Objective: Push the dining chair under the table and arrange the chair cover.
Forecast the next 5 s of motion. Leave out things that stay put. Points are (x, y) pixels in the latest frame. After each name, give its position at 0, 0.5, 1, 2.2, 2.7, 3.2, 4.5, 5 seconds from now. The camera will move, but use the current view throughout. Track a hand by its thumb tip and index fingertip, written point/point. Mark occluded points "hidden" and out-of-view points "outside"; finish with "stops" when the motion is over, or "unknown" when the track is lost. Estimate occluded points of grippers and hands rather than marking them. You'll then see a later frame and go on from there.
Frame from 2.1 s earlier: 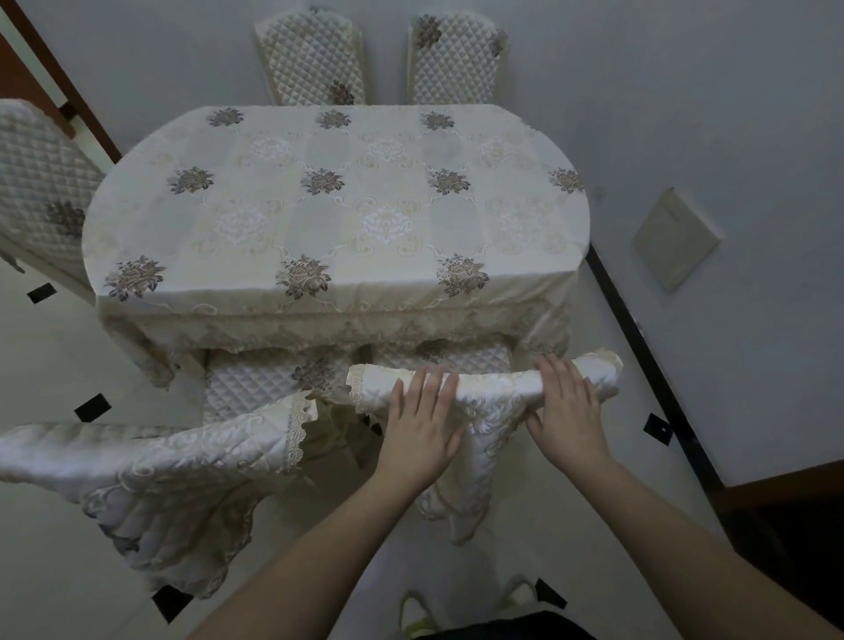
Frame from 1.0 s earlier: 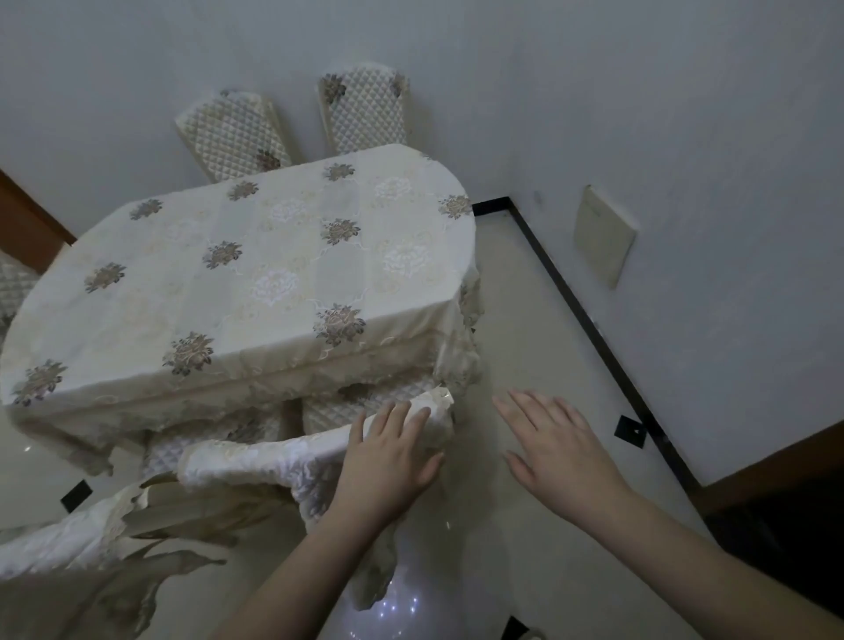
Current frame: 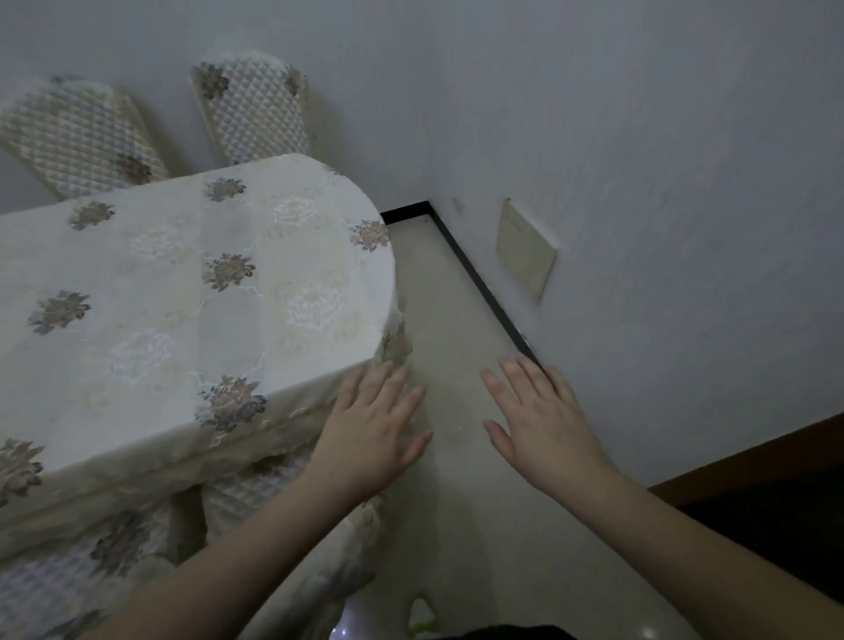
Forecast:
left hand: (426, 429)/(414, 391) (492, 314)/(477, 285) (504, 218)/(477, 197) (406, 85)/(384, 76) (353, 72)/(337, 68) (318, 54)/(304, 59) (252, 57)/(241, 53) (256, 62)/(241, 57)
right hand: (493, 424)/(494, 375) (554, 298)/(553, 278) (537, 215)/(535, 202) (431, 66)/(428, 62) (374, 56)/(369, 51) (340, 41)/(335, 37) (275, 68)/(269, 46) (278, 72)/(268, 53)

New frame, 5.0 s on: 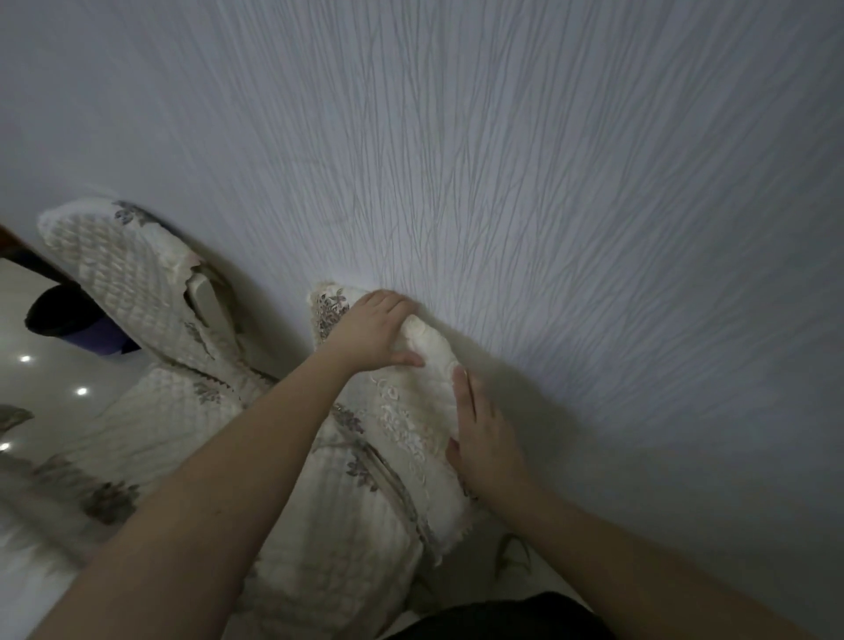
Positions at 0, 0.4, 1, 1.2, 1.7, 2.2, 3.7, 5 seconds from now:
dining chair with cream quilted cover: (393, 422) (394, 422) (371, 421) (359, 419) (316, 427) (284, 440) (277, 476) (260, 458)
left hand: (425, 362)/(414, 312) (429, 364)/(412, 318) (403, 355)/(370, 315) (388, 350)/(356, 312) (326, 351)/(288, 321) (282, 366)/(243, 340) (247, 446)/(221, 395) (287, 550)/(249, 506)
right hand: (446, 434)/(461, 368) (442, 431)/(458, 366) (424, 424)/(426, 353) (412, 418)/(413, 347) (362, 417)/(349, 347) (331, 424)/(307, 360) (297, 465)/(278, 396) (317, 492)/(336, 474)

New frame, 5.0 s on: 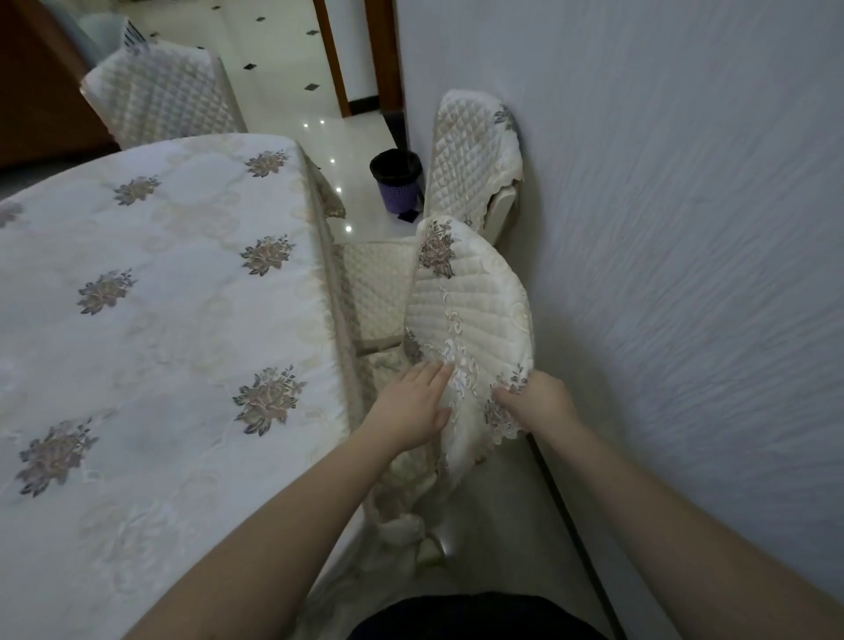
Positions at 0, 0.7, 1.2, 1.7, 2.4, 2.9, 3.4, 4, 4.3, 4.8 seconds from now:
dining chair with cream quilted cover: (455, 340) (473, 288) (485, 302) (483, 320) (482, 324) (481, 324) (510, 361) outside outside hidden
left hand: (450, 403)/(449, 356) (513, 348)/(489, 313) (524, 385)/(507, 321) (515, 378)/(484, 335) (509, 390)/(483, 340) (530, 383)/(487, 352) (435, 471)/(390, 446) outside outside outside
right hand: (493, 389)/(509, 392) (480, 257)/(484, 226) (472, 269)/(463, 225) (471, 276)/(470, 227) (470, 278)/(470, 230) (461, 282)/(468, 235) (423, 354)/(413, 314) outside outside outside

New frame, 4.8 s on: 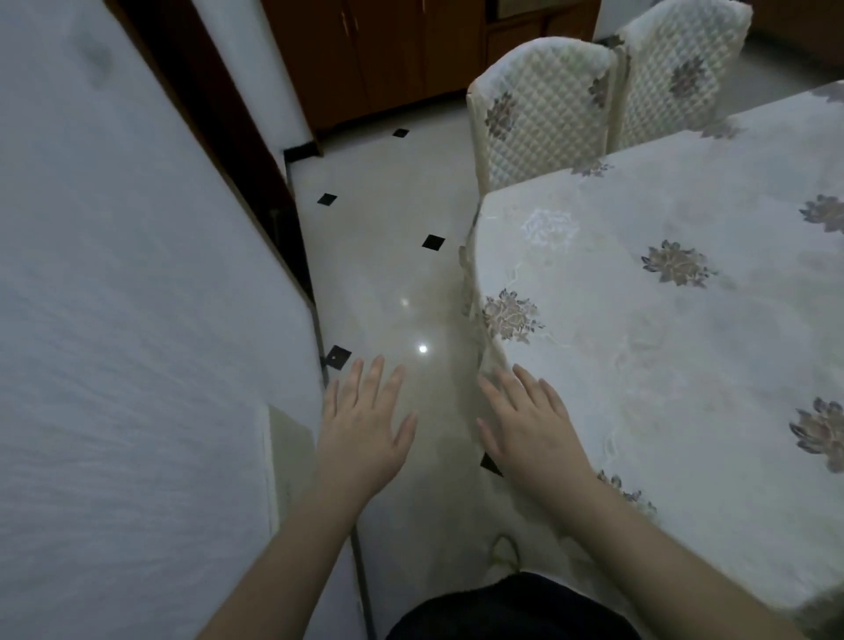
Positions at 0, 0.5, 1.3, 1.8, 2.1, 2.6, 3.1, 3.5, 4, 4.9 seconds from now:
left hand: (412, 413)/(395, 372) (355, 327)/(335, 300) (326, 184)/(316, 162) (360, 100)/(352, 80) (354, 85)/(349, 70) (373, 53)/(377, 40) (452, 10)/outside outside outside outside
right hand: (483, 422)/(487, 385) (406, 308)/(412, 289) (365, 169)/(377, 161) (386, 96)/(397, 86) (380, 79)/(389, 75) (390, 47)/(406, 44) (468, 8)/(488, 1) outside outside outside

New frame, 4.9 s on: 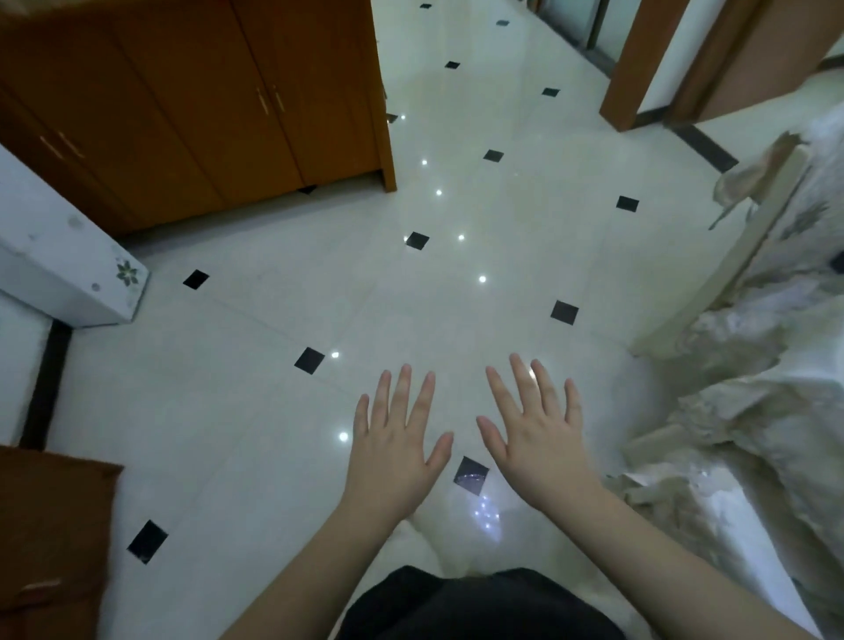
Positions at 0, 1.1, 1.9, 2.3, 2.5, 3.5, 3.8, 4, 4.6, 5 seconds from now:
left hand: (445, 434)/(425, 378) (580, 138)/(578, 129) (679, 35)/(687, 27) (766, 11)/(778, 5) (812, 4)/outside outside outside outside outside outside
right hand: (486, 416)/(499, 377) (626, 128)/(641, 129) (706, 51)/(720, 58) (783, 39)/(798, 49) (838, 21)/outside outside outside outside outside outside

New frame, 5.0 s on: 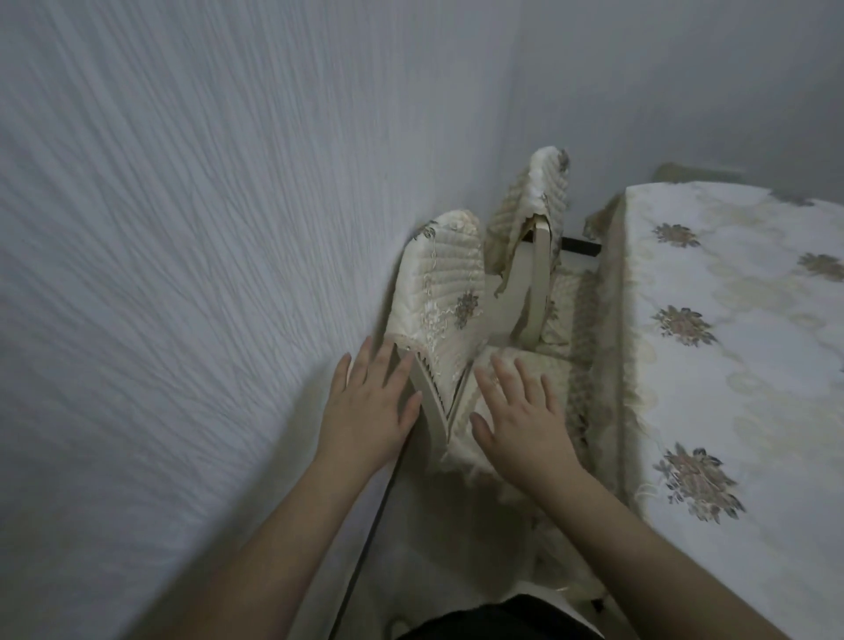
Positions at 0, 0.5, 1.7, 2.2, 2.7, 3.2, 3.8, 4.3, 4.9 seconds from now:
dining chair with cream quilted cover: (442, 310) (442, 310) (437, 342) (457, 354) (469, 366) (489, 362) (494, 361) (503, 337) (504, 340)
left hand: (416, 393)/(404, 355) (424, 308)/(416, 283) (428, 304)/(421, 251) (449, 293)/(427, 250) (470, 307)/(446, 257) (495, 311)/(473, 261) (481, 279)/(477, 263) (504, 269)/(498, 236) (508, 272)/(503, 241)
right hand: (477, 415)/(485, 376) (456, 292)/(461, 260) (429, 257)/(414, 237) (451, 267)/(435, 248) (466, 274)/(450, 254) (493, 269)/(475, 254) (498, 273)/(487, 249) (467, 336)/(499, 301) (485, 345)/(513, 298)

